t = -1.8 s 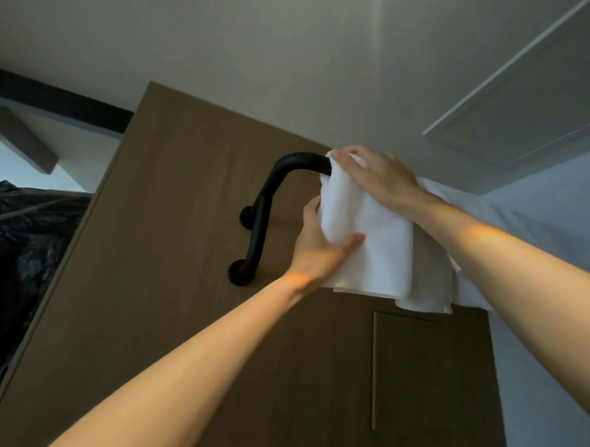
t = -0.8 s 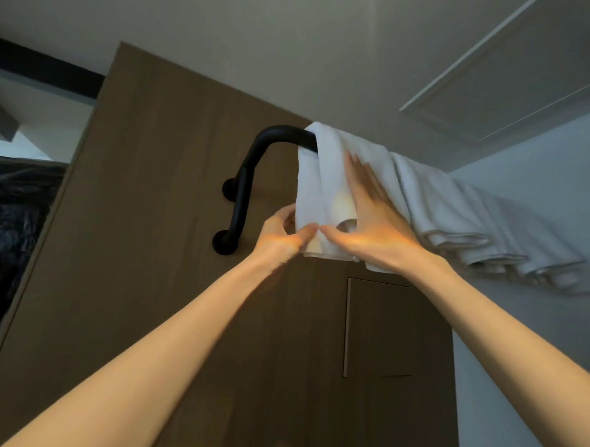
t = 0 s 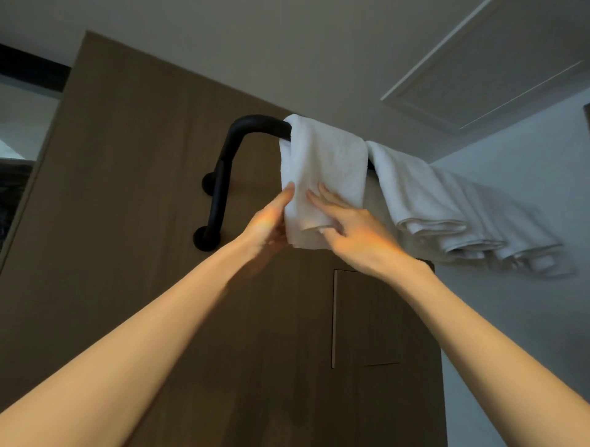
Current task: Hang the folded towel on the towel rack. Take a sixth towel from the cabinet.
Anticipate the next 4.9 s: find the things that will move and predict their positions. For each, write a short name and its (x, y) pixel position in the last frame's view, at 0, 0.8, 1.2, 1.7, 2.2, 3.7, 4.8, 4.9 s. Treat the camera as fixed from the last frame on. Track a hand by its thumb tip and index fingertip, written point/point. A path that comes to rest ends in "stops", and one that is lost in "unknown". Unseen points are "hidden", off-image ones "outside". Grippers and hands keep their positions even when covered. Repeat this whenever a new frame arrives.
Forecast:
white towel: (324, 180) (333, 185) (336, 187) (367, 198) hidden hidden hidden hidden
left hand: (297, 190)/(303, 205) (324, 215)/(310, 188) (320, 216)/(299, 199) (325, 316)/(305, 275) outside unknown
right hand: (327, 221)/(307, 184) (325, 137)/(327, 123) (333, 152)/(336, 123) (389, 319)/(379, 273) outside unknown

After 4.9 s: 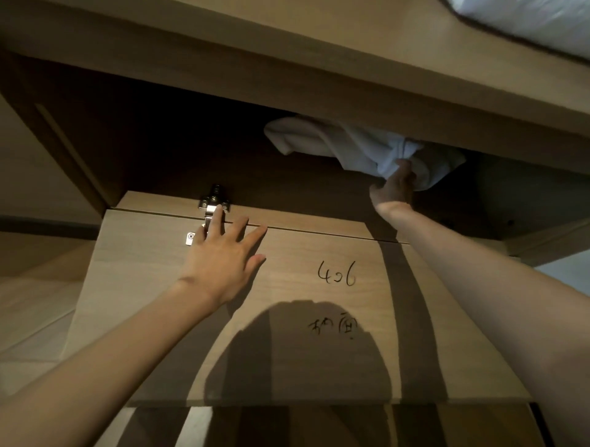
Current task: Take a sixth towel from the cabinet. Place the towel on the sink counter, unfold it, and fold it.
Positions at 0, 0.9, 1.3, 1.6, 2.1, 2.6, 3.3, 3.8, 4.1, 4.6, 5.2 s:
white towel: (364, 149) (327, 196) (336, 180) (397, 114) hidden hidden hidden hidden hidden hidden hidden
left hand: (266, 251)/(265, 216) (286, 228)/(277, 231) (361, 219)/(347, 225) (430, 138)/(409, 185) unknown
right hand: (378, 184)/(399, 158) (349, 250)/(359, 250) (374, 234)/(373, 236) (468, 155)/(460, 161) unknown

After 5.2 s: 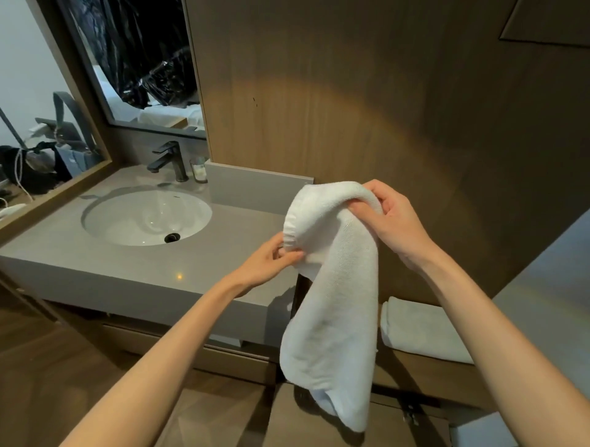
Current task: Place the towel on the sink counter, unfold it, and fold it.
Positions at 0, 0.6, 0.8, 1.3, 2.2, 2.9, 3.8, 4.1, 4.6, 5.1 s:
white towel: (336, 309) (223, 300) (203, 296) (174, 273) (212, 210) (223, 187) (204, 258) (211, 263) (219, 255) (223, 253)
left hand: (304, 252)/(306, 239) (233, 225)/(222, 217) (193, 254)/(192, 243) (104, 189)/(122, 189) (161, 124)/(167, 113) (180, 92)/(183, 88) (159, 248)/(166, 248) (164, 284)/(175, 274) (177, 265)/(187, 256) (178, 256)/(190, 245)
right hand: (347, 199)/(346, 199) (281, 219)/(282, 209) (248, 187)/(251, 186) (268, 176)/(269, 190) (299, 130)/(296, 129) (313, 103)/(306, 104) (289, 265)/(283, 267) (245, 294)/(246, 280) (254, 269)/(253, 259) (268, 259)/(267, 249)

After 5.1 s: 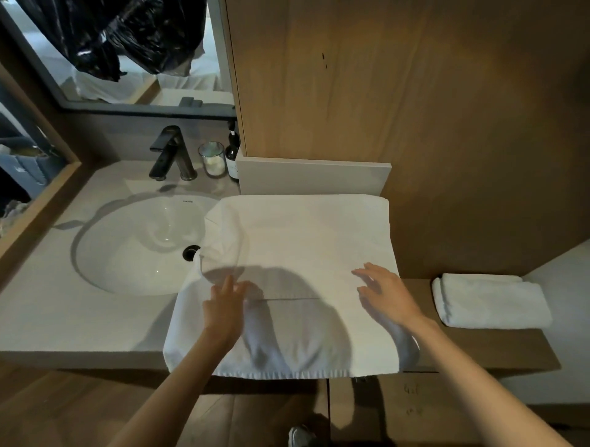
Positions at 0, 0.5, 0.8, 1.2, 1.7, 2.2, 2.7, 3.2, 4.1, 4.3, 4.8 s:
white towel: (295, 286) (293, 287) (291, 289) (291, 295) (285, 296) (285, 296) (283, 302) (280, 305) (280, 304) (279, 305) (275, 305)
left hand: (235, 301)/(246, 280) (349, 337)/(356, 317) (344, 351)/(357, 320) (339, 372)/(348, 327) (335, 360)/(357, 313) (368, 356)/(358, 323) (390, 349)/(384, 346) (395, 334)/(392, 329) (400, 348)/(398, 341) (400, 352)/(398, 343) (391, 354)/(393, 342)
right hand: (360, 287)/(352, 272) (387, 283)/(390, 282) (396, 271)/(395, 271) (405, 294)/(404, 288) (407, 353)/(418, 343) (401, 368)/(406, 369) (419, 354)/(418, 350) (407, 341)/(406, 339) (405, 336)/(400, 329) (406, 337)/(402, 331) (400, 336)/(395, 337)

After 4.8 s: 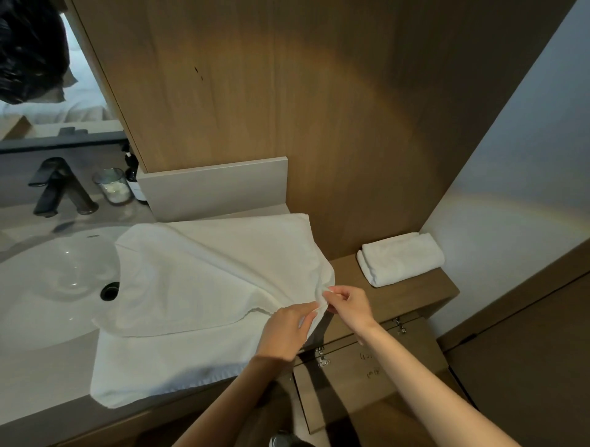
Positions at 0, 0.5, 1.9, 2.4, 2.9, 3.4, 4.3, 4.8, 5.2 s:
white towel: (207, 302) (213, 305) (464, 374) (440, 370) (412, 388) (355, 383) (273, 335) (250, 311) (244, 300)
left hand: (317, 308)/(319, 299) (327, 251)/(331, 234) (437, 431)/(461, 406) outside/(432, 419) (393, 422)/(364, 416) (282, 438)/outside (142, 313)/(132, 327) (117, 238)/(117, 237) (125, 229)/(128, 224)
right hand: (324, 293)/(320, 295) (364, 259)/(359, 247) outside outside outside (543, 321)/(522, 314) (363, 238)/(350, 240) (313, 196)/(306, 195) (287, 190)/(283, 189)

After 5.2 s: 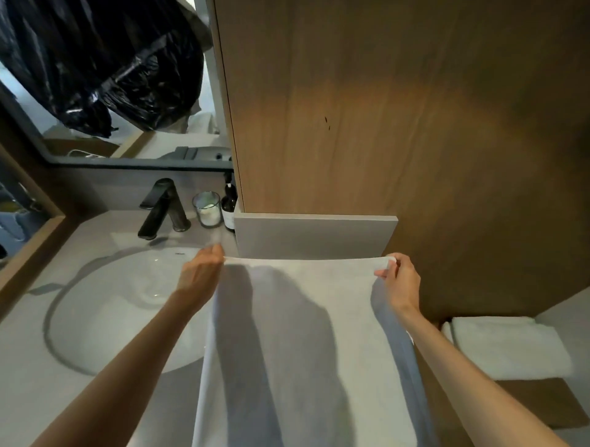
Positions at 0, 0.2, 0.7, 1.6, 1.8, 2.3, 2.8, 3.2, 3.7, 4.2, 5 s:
white towel: (309, 364) (310, 360) (308, 355) (314, 364) (314, 364) (314, 364) (314, 364) (313, 368) (314, 381) stops
left hand: (210, 267)/(214, 263) (226, 261)/(227, 259) (230, 257)/(230, 256) (285, 285)/(280, 265) (284, 284)/(277, 265) (284, 343)/(281, 317) (276, 368)/(273, 332) (268, 414)/(270, 374) (278, 409)/(281, 382) (232, 426)/(235, 385) outside
right hand: (392, 260)/(386, 257) (384, 266)/(380, 264) (377, 261)/(377, 258) (351, 286)/(348, 269) (357, 286)/(352, 269) (334, 346)/(331, 322) (399, 374)/(409, 349) (422, 412)/(430, 426) (354, 410)/(350, 378) (385, 421)/(388, 383) outside

